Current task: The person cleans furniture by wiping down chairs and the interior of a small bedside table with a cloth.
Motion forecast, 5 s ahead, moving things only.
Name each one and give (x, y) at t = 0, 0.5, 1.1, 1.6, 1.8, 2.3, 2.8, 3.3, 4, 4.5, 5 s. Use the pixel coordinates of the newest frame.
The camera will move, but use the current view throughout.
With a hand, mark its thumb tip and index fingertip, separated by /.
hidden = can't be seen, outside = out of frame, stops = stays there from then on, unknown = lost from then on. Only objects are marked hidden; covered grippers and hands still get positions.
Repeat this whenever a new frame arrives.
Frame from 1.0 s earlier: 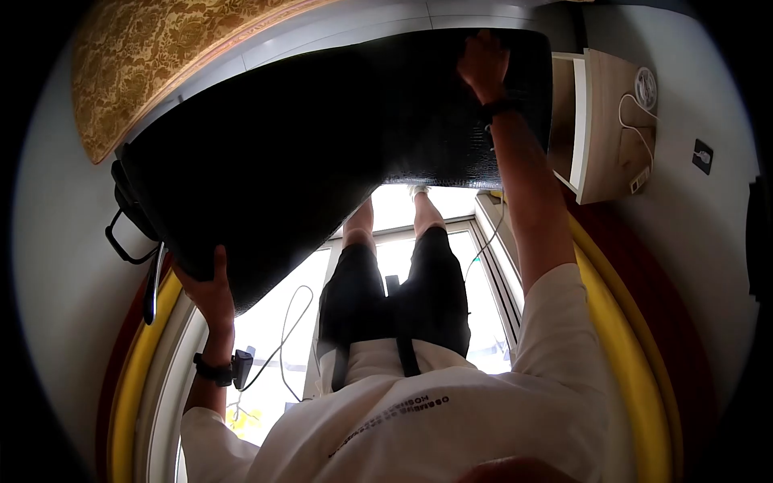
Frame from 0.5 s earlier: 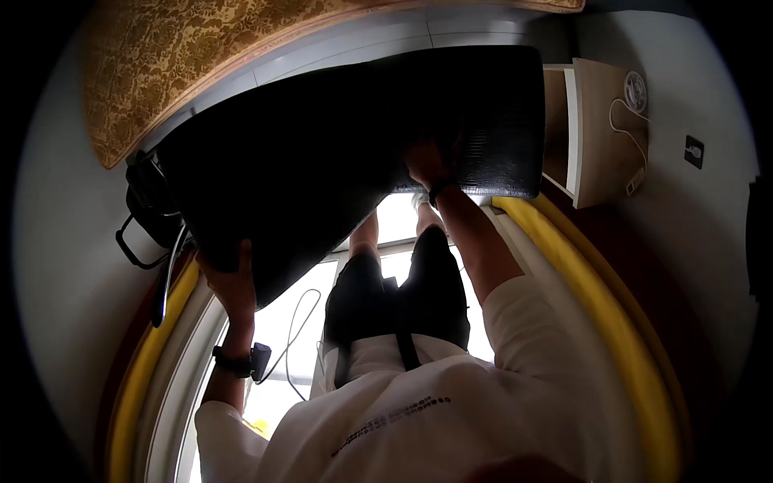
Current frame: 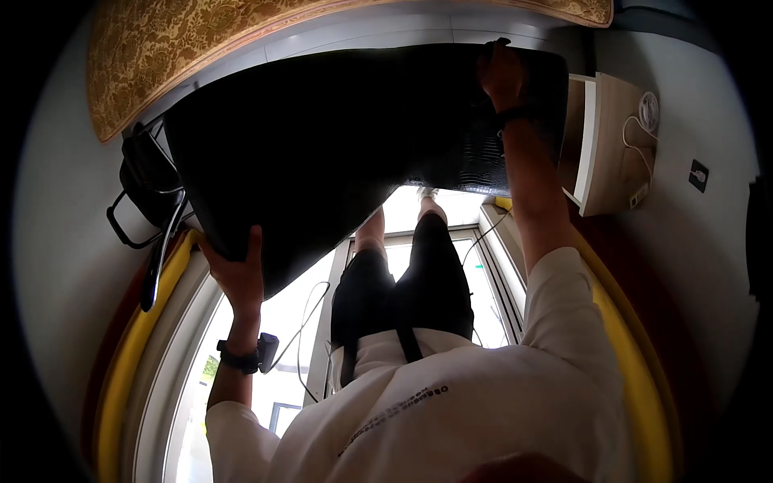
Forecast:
dark maroon cloth: (498, 51) (492, 67) (421, 99) (506, 79) (460, 135) (560, 126) (446, 186) (470, 70) (426, 148) (428, 201) (486, 168)
left hand: (259, 229)/(208, 224) (246, 227)/(200, 223) (243, 229)/(198, 224) (206, 222)/(178, 221) (185, 228)/(173, 218) (195, 222)/(183, 234) (194, 219)/(188, 237) (179, 211)/(180, 219) (180, 206)/(182, 210) (192, 208)/(185, 217) (241, 233)/(184, 216)
right hand: (484, 63)/(493, 51) (479, 79)/(475, 65) (416, 114)/(413, 98) (492, 93)/(491, 71) (453, 154)/(447, 141) (540, 139)/(541, 120) (438, 200)/(436, 191) (456, 88)/(449, 68) (433, 161)/(410, 149) (442, 208)/(424, 201) (471, 179)/(474, 144)

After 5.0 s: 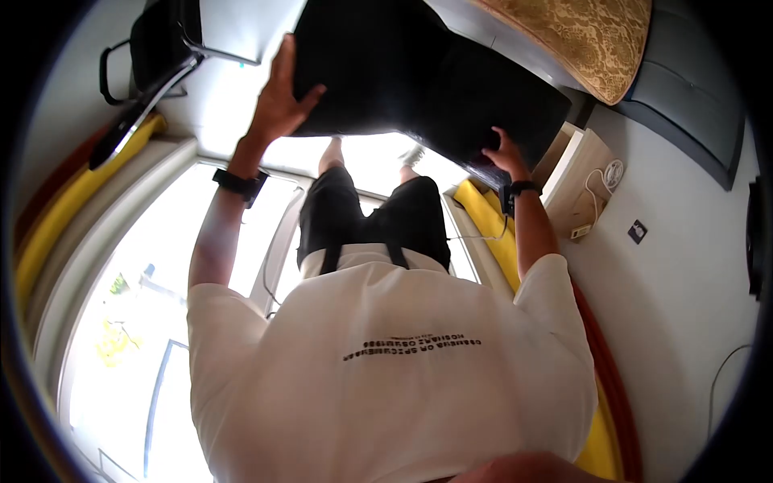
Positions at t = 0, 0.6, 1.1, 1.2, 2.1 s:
dark maroon cloth: (496, 147) (469, 200) (483, 199) (501, 199) (508, 176)
left hand: (321, 86)/(289, 36) (489, 182)/(515, 180) (477, 194)/(513, 184) (487, 190)/(521, 178) (499, 149)/(509, 163)
right hand: (483, 150)/(494, 128) (478, 189)/(490, 177) (498, 196)/(509, 181) (519, 199)/(527, 183) (485, 210)/(497, 212)

